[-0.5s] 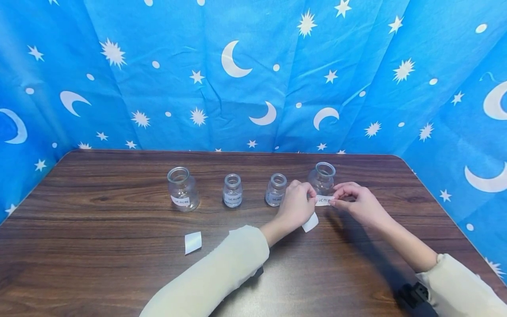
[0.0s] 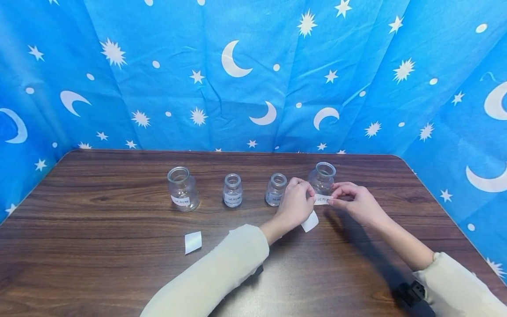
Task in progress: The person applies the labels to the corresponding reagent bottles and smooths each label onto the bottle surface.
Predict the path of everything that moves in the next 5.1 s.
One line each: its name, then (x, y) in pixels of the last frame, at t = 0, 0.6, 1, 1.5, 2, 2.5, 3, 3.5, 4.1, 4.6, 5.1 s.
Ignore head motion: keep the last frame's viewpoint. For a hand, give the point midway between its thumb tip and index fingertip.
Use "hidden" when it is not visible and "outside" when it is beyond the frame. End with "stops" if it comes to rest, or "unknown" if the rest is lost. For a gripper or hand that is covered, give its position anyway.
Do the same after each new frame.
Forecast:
left hand: (317, 198) (316, 196) (315, 195) (314, 186) (316, 185) (317, 187) (317, 188) (317, 189) (318, 188) (320, 192) (321, 193)
right hand: (335, 201) (334, 198) (334, 197) (335, 195) (336, 189) (337, 191) (337, 192) stops

